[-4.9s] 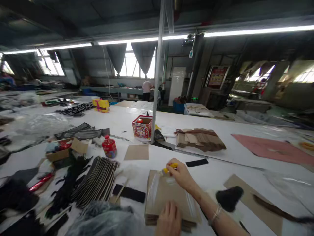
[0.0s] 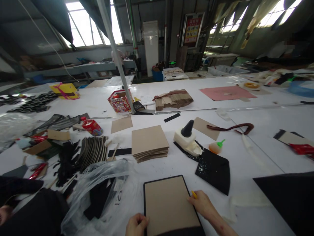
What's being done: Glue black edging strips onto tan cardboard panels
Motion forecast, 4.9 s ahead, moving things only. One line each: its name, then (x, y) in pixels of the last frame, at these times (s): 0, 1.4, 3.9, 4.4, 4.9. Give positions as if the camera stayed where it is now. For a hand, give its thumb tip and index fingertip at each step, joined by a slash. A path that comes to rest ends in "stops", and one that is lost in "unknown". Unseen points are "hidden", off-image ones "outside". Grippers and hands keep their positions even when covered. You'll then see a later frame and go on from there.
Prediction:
tan cardboard panel: (169, 205) (168, 204) (163, 197) stops
black edging strip: hidden hidden (104, 187) (106, 189) (119, 196)
left hand: (147, 217)/(145, 225) (144, 218)/(152, 205) (112, 190)/(109, 190) (108, 189)/(106, 192) (110, 210)/(115, 204)

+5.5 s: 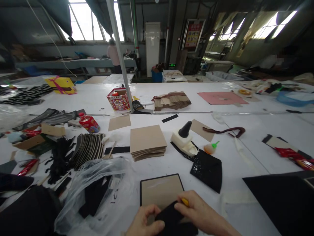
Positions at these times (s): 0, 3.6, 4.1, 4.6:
yellow-handled glue brush: (185, 201) hidden hidden (200, 211)
black edging strip: (169, 215) hidden (160, 184) hidden
black fabric sheet: (29, 213) outside outside (162, 231)
left hand: (162, 222)/(160, 220) outside unknown

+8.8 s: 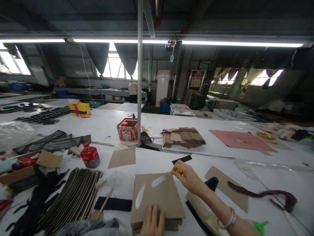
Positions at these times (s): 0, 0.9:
yellow-handled glue brush: (177, 172) outside
tan cardboard panel: (157, 195) (162, 185)
left hand: (160, 218)/(162, 211) (152, 211)/(154, 214)
right hand: (174, 172)/(175, 175) outside

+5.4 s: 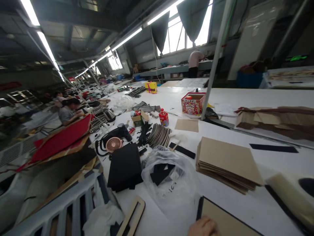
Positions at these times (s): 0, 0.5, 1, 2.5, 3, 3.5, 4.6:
black edging strip: hidden hidden hidden (162, 169) (163, 170) (186, 203) (239, 233)
left hand: (218, 235)/(218, 233) (133, 177)/(132, 169) outside (168, 175)/(166, 174) (165, 172)/(164, 173) (177, 201)/(181, 202) (213, 208)/(205, 212)

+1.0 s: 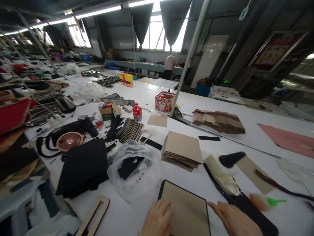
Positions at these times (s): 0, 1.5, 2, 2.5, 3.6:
yellow-handled glue brush: (220, 208) hidden hidden hidden (216, 212)
black edging strip: hidden (131, 162) (132, 163) (151, 188) (186, 199)
left hand: (169, 225)/(173, 213) (137, 167)/(135, 167) (135, 164)/(132, 166) (143, 189)/(147, 189) (171, 186)/(165, 191)

